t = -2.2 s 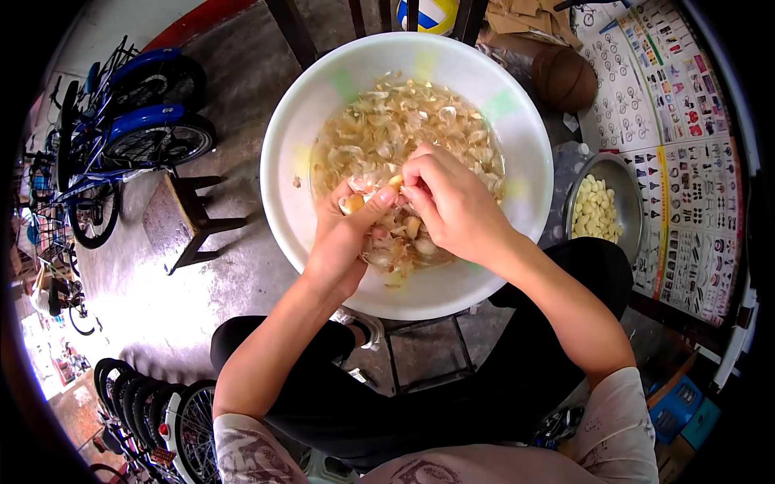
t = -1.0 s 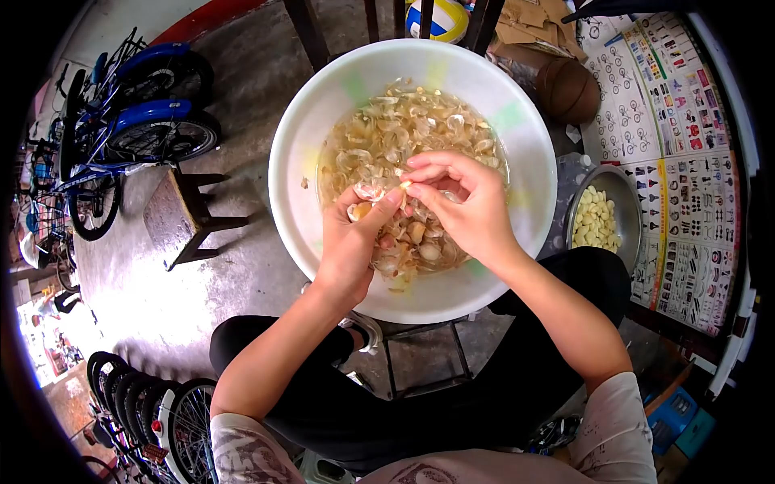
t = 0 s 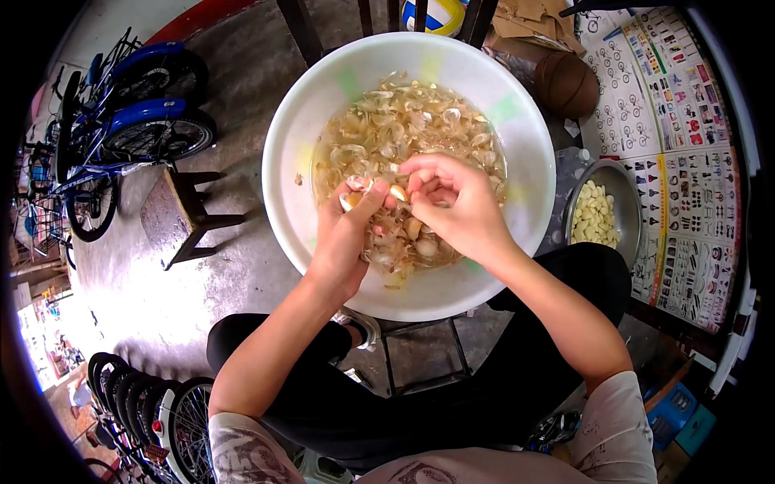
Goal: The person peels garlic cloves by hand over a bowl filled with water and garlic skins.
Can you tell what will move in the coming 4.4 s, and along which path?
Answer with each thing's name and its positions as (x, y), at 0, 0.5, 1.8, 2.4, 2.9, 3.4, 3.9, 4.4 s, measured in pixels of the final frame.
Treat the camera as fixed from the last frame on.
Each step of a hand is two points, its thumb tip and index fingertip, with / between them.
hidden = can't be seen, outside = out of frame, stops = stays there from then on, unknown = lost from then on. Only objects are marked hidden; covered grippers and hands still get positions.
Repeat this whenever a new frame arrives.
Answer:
large plump garlic clove: (350, 201) (352, 199) (354, 197) (357, 201) (356, 200) (355, 199) (357, 202) (369, 206)
left hand: (381, 183)/(380, 183) (390, 181)/(381, 187) (390, 176)/(389, 183) (392, 183)/(391, 186) (390, 183)/(392, 184) (391, 182)/(390, 186) (392, 182)/(394, 191) (404, 192)/(400, 195)
right hand: (411, 198)/(404, 172) (407, 208)/(405, 198) (412, 197)/(407, 187) (409, 205)/(406, 194) (413, 199)/(407, 190) (415, 197)/(411, 190) (415, 202)/(416, 197) (417, 210)/(421, 202)

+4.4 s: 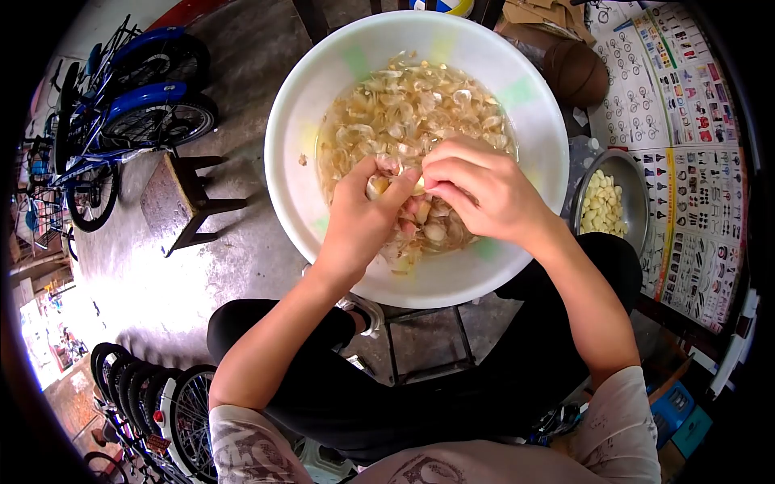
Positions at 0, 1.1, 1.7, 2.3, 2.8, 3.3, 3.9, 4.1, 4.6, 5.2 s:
small garlic clove: (420, 183) (388, 154) (399, 160) (406, 162) (413, 163) (414, 162) (410, 167) (417, 170) (430, 177) (414, 158)
large plump garlic clove: (378, 186) (346, 168) (354, 174) (360, 180) (364, 184) (366, 182) (367, 185) (373, 187) (377, 186) (370, 178)
left hand: (416, 172)/(411, 176) (376, 146)/(373, 141) (392, 155)/(386, 148) (394, 157)/(391, 151) (407, 166)/(399, 153) (409, 169)/(395, 161) (417, 172)/(399, 159) (418, 175)/(409, 165) (424, 182)/(411, 173) (415, 166)/(401, 164)
right hand: (430, 191)/(434, 182) (438, 197)/(443, 188) (399, 198)/(412, 180) (420, 180)/(415, 194) (437, 169)/(437, 190) (438, 167)/(445, 175) (433, 180)/(425, 166) (438, 186)/(430, 173) (452, 187)/(432, 149) (457, 167)/(454, 163)

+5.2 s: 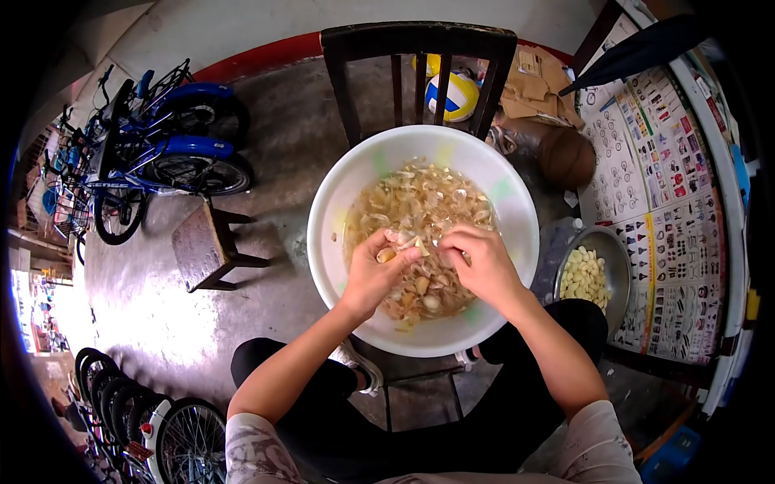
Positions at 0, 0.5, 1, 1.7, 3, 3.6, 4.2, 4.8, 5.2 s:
large plump garlic clove: (386, 255) (389, 258) (386, 259) (382, 259) (400, 263) (425, 236) (424, 251) (413, 252) (415, 253)
left hand: (418, 249)/(409, 247) (419, 251)/(414, 250) (374, 217)/(409, 237) (376, 216)/(410, 226) (385, 228)/(419, 239) (401, 241)/(411, 240) (428, 267)/(424, 232) (414, 265)/(407, 240) (410, 263)/(413, 240)
right hand: (447, 250)/(445, 248) (419, 262)/(422, 244) (436, 243)/(430, 231) (457, 210)/(449, 211) (405, 282)/(404, 253) (440, 227)/(425, 239) (434, 231)/(420, 255) (425, 261)/(429, 263) (430, 262)/(426, 260)

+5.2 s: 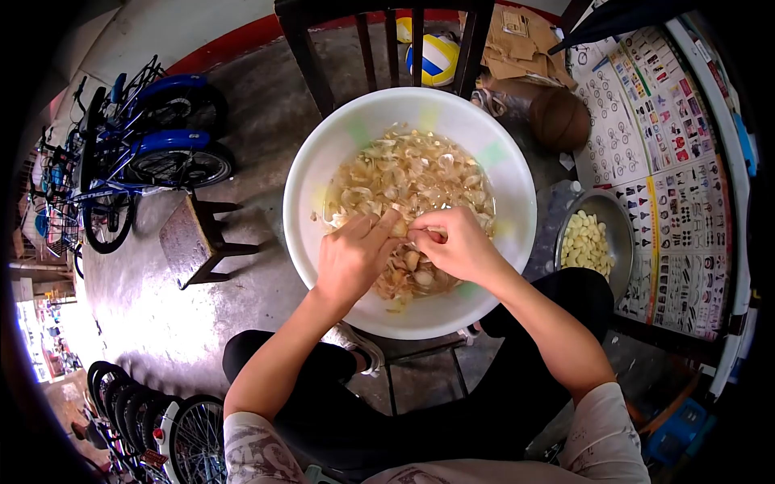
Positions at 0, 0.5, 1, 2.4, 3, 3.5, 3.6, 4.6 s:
large plump garlic clove: (398, 227) (399, 232) (400, 228) (401, 239) (411, 222) (389, 209) (390, 207) (404, 228)
left hand: (394, 239)/(394, 213) (399, 245)/(396, 217) (414, 246)/(404, 217) (408, 251)/(396, 226) (409, 236)/(413, 219) (385, 212)/(395, 205) (386, 212)/(396, 205) (408, 236)/(392, 220)
right hand: (416, 236)/(412, 234) (416, 242)/(416, 241) (418, 244)/(416, 240) (414, 242)/(420, 237) (426, 221)/(431, 215) (419, 230)/(424, 225) (419, 233)/(421, 228) (412, 230)/(416, 226)

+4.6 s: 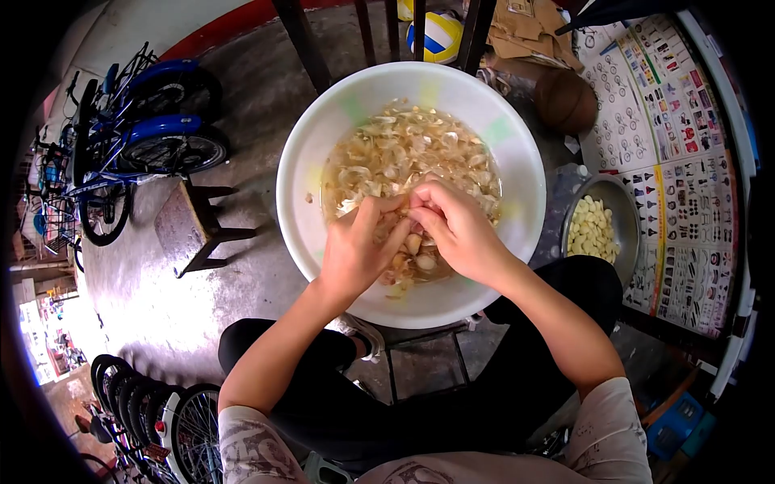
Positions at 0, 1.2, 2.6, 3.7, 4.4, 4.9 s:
large plump garlic clove: (406, 211) (413, 213) (408, 203) (388, 189) (393, 199) (402, 207)
left hand: (410, 219)/(392, 202) (362, 176)/(365, 176) (393, 194)/(403, 195) (383, 195)/(395, 187) (403, 216)/(389, 200) (397, 220)/(391, 204)
right hand: (414, 213)/(419, 209) (409, 206)/(397, 211) (425, 193)/(417, 207) (413, 217)/(419, 213) (421, 198)/(431, 178) (413, 219)/(425, 210)

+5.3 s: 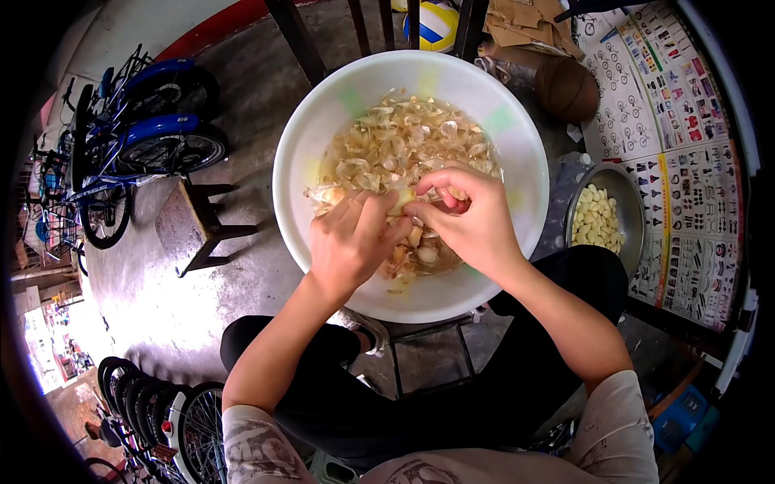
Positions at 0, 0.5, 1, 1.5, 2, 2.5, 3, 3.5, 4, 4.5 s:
large plump garlic clove: (401, 200) (404, 200) (408, 196) (408, 211) (361, 173) (394, 192) (408, 208) (409, 218) (412, 230) (413, 238)
left hand: (397, 214)/(389, 198) (412, 217)/(394, 194) (411, 206)/(412, 204) (412, 216)/(423, 201) (353, 168)/(375, 162) (397, 192)/(403, 182) (404, 219)/(402, 195) (415, 228)/(404, 212) (414, 239)/(404, 231) (413, 245)/(397, 238)
right hand: (414, 209)/(424, 197) (414, 200)/(422, 194) (420, 196)/(431, 192) (424, 197)/(434, 192) (452, 170)/(465, 172) (432, 176)/(429, 176) (411, 219)/(424, 231) (433, 213)/(436, 208) (435, 229)/(434, 225) (435, 236)/(439, 237)

